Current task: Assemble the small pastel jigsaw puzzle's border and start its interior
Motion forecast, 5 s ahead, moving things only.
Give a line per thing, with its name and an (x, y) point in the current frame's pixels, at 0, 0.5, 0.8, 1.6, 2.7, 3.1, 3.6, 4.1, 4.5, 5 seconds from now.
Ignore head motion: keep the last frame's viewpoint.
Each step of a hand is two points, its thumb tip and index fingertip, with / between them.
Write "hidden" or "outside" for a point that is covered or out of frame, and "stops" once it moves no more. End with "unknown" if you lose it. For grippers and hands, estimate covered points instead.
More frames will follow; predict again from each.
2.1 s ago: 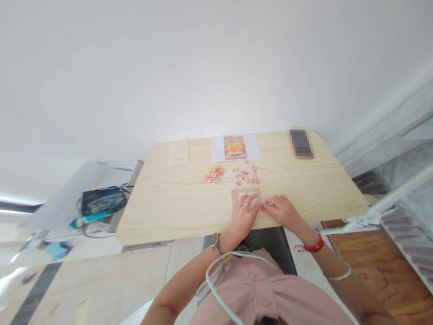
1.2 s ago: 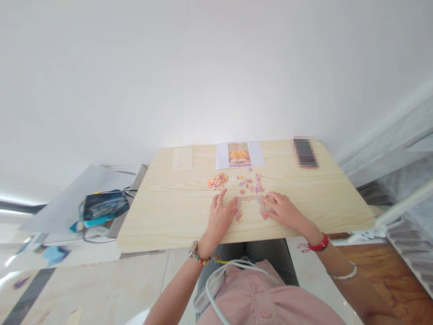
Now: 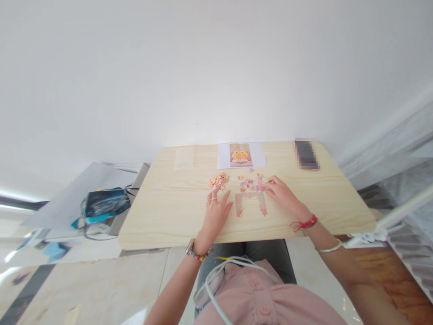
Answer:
left hand: (230, 202)/(230, 192) (228, 207)/(229, 197) (228, 207)/(230, 198) (229, 205)/(231, 197) (226, 206)/(227, 199) stops
right hand: (267, 190)/(262, 189) (269, 190)/(270, 194) (268, 191)/(269, 194) (242, 189)/(245, 190) (264, 179)/(261, 178) (263, 177)/(261, 176) (263, 176)/(263, 178) (261, 175)/(260, 175) (259, 175)/(259, 177) (258, 179)/(258, 181)

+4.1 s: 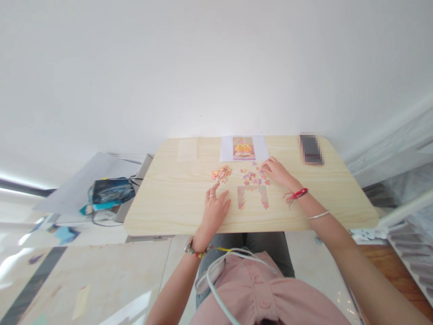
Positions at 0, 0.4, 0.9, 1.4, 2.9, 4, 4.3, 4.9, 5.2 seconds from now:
pink and orange puzzle piece: (261, 171) (260, 169) (260, 172) (244, 208) (255, 205) (258, 211) (265, 211) stops
left hand: (228, 200)/(229, 193) (228, 200)/(229, 194) (228, 201)/(229, 194) (237, 213)/(239, 210) (250, 207)/(251, 209) (255, 214)/(255, 217) (258, 214)/(259, 213) (261, 210)/(259, 213) (260, 209)/(261, 210)
right hand: (264, 168)/(262, 169) (262, 169)/(262, 171) (261, 173)/(260, 175) (246, 211)/(247, 211) (260, 205)/(257, 203) (263, 212)/(259, 210) (267, 214)/(263, 211) (269, 212)/(264, 206) (268, 212)/(265, 206)

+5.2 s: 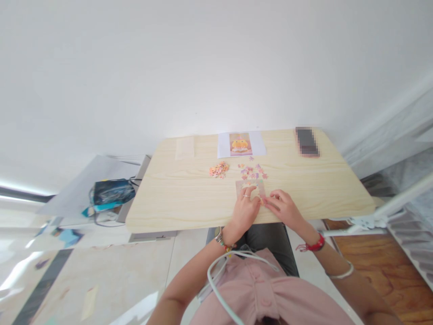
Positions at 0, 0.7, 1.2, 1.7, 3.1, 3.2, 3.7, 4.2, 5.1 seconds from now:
pink and yellow puzzle piece: (241, 166) (241, 166) (241, 166) (240, 166) (241, 204) stops
left hand: (258, 202)/(259, 203) (256, 203)/(259, 201) (239, 197)/(241, 193) (234, 197)/(235, 194) (237, 208)/(239, 203) (237, 208)/(238, 203) (236, 206)/(238, 204) (237, 205)/(239, 204) (237, 203)/(238, 203)
right hand: (267, 204)/(263, 200) (270, 202)/(265, 200) (266, 180)/(262, 181) (241, 165)/(241, 166) (243, 207)/(243, 205) (243, 206)/(243, 205) (243, 205)/(243, 205) (243, 205)/(242, 206) (250, 197)/(248, 200)

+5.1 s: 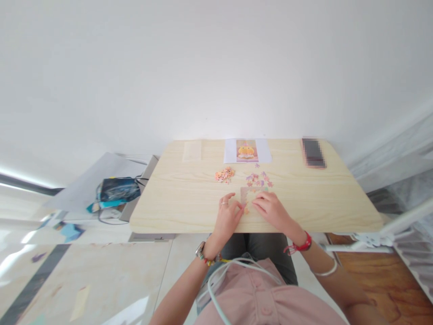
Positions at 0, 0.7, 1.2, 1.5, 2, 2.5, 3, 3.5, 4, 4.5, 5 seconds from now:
small pastel puzzle piece: hidden hidden (256, 176) (260, 190) (266, 213) (256, 212) (253, 211) (271, 182) hidden hidden hidden
small pink puzzle piece: hidden hidden hidden hidden hidden hidden hidden hidden hidden (248, 181) (245, 214)
left hand: (241, 209)/(242, 209) (233, 198)/(235, 196) (234, 199)/(236, 197) (241, 203)/(242, 200) (257, 217)/(261, 214) (234, 210)/(238, 207) (235, 210)/(239, 208) (235, 200)/(238, 197) (235, 200)/(237, 197) (233, 200)/(236, 197) (240, 216)/(243, 213)
right hand: (254, 204)/(252, 207) (259, 178)/(256, 178) (258, 177)/(259, 179) (264, 193)/(263, 193) (271, 216)/(267, 213) (260, 212)/(261, 214) (256, 211)/(257, 213) (273, 181)/(275, 183) (257, 184)/(254, 185) (249, 184)/(252, 184) (247, 217)/(247, 216)

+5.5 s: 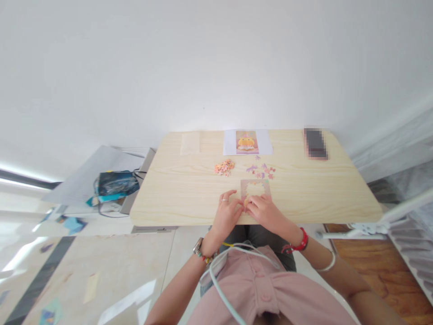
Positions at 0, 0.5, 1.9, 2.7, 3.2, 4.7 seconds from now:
small mauve puzzle piece: hidden hidden hidden hidden (270, 178) (267, 195)
left hand: (241, 208)/(243, 205) (241, 205)/(243, 203) (235, 194)/(238, 192) (234, 194)/(237, 192) (234, 194)/(237, 193) (265, 198)/(266, 196)
right hand: (246, 210)/(246, 210) (247, 210)/(246, 212) (258, 174)/(259, 176) (272, 177)/(272, 175) (272, 178)/(271, 179) (268, 198)/(269, 197)

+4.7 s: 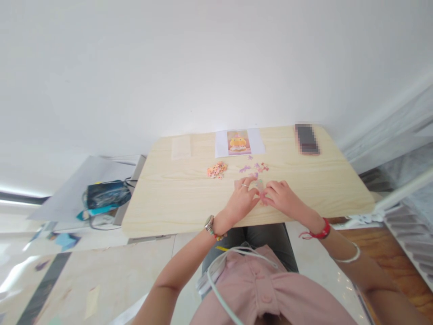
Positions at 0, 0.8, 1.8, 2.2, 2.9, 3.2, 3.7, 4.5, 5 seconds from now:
small mauve puzzle piece: (262, 195) (264, 207) (263, 208) (264, 208) (263, 201) (262, 201) (263, 200) hidden hidden
small pink puzzle piece: hidden hidden hidden hidden hidden (266, 167) (256, 181) (239, 206) (238, 205)
left hand: (260, 199)/(260, 196) (261, 210)/(263, 208) (254, 204)/(256, 201) (236, 194)/(238, 184) (234, 188)/(237, 179) (233, 190)/(235, 179) (228, 198)/(229, 190) (235, 207)/(237, 208) (235, 205)/(236, 204)
right hand: (263, 198)/(265, 197) (266, 209)/(268, 207) (268, 208)/(264, 205) (264, 192)/(259, 181) (264, 181)/(260, 171) (267, 166)/(266, 164) (259, 182)/(260, 181) (243, 207)/(243, 208) (242, 207)/(242, 209)

